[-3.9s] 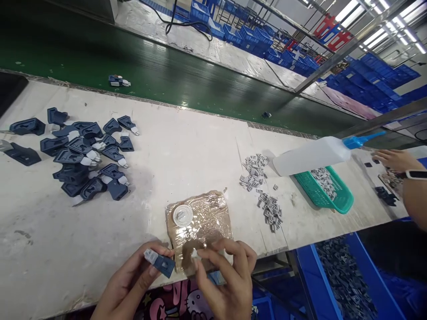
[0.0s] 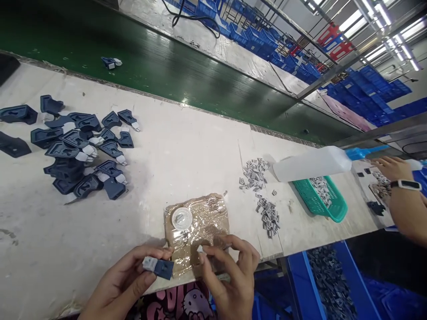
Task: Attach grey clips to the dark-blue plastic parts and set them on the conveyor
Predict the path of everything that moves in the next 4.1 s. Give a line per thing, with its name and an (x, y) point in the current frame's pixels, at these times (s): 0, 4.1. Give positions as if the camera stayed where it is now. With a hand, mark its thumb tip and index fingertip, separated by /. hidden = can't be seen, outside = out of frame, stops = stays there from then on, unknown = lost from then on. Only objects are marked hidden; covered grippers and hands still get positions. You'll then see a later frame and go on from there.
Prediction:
dark-blue plastic part with grey tip: (159, 267) (112, 65)
left hand: (154, 260)/(159, 255) (152, 258)/(158, 243)

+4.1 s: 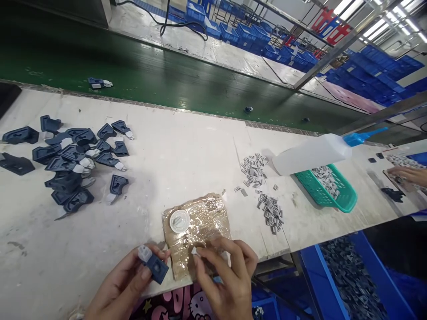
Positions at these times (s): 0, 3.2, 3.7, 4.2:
dark-blue plastic part with grey tip: (154, 264) (110, 74) stops
dark-blue plastic part with grey tip: (248, 109) hidden hidden (160, 267)
small grey clip: hidden (240, 229) (187, 255) (199, 244)
right hand: (200, 255)/(198, 252) (243, 233)/(242, 231) (194, 258)/(192, 254) (209, 251)/(205, 248)

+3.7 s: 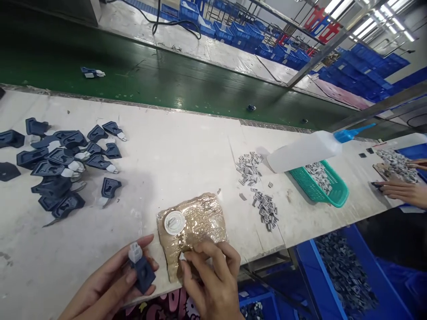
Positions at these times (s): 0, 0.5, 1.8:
dark-blue plastic part with grey tip: hidden (156, 270) (143, 110)
small grey clip: (182, 257) (194, 245) hidden
right hand: (189, 259)/(187, 255) (204, 251)/(200, 249) (250, 198)/(241, 193)

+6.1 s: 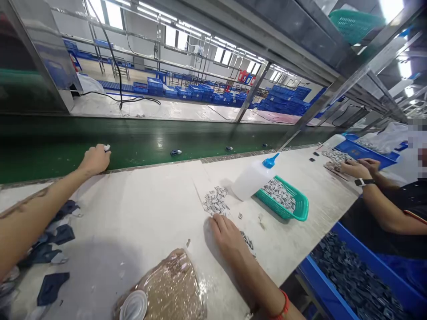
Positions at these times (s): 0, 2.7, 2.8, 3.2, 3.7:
dark-blue plastic part with grey tip: (105, 148) outside outside outside hidden
right hand: (218, 224)/(206, 220) outside outside unknown

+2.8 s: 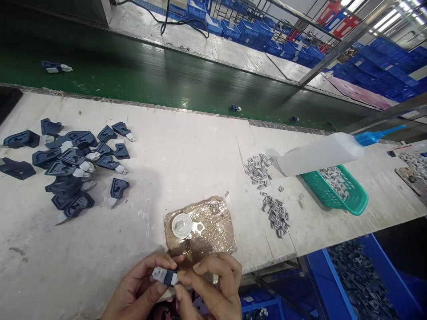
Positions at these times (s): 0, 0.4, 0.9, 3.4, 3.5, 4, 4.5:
dark-blue plastic part with grey tip: (235, 108) (235, 108) (235, 108) hidden hidden hidden (153, 273)
small grey clip: hidden hidden hidden hidden (246, 201) (196, 225) (209, 242)

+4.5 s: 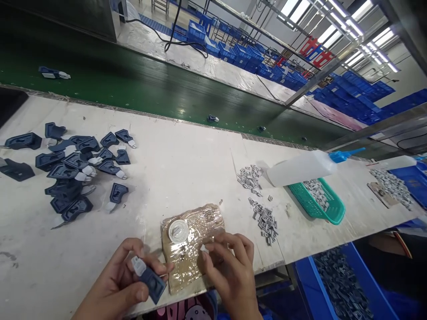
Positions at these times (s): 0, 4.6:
right hand: (211, 250)/(209, 249) (224, 243)/(223, 241)

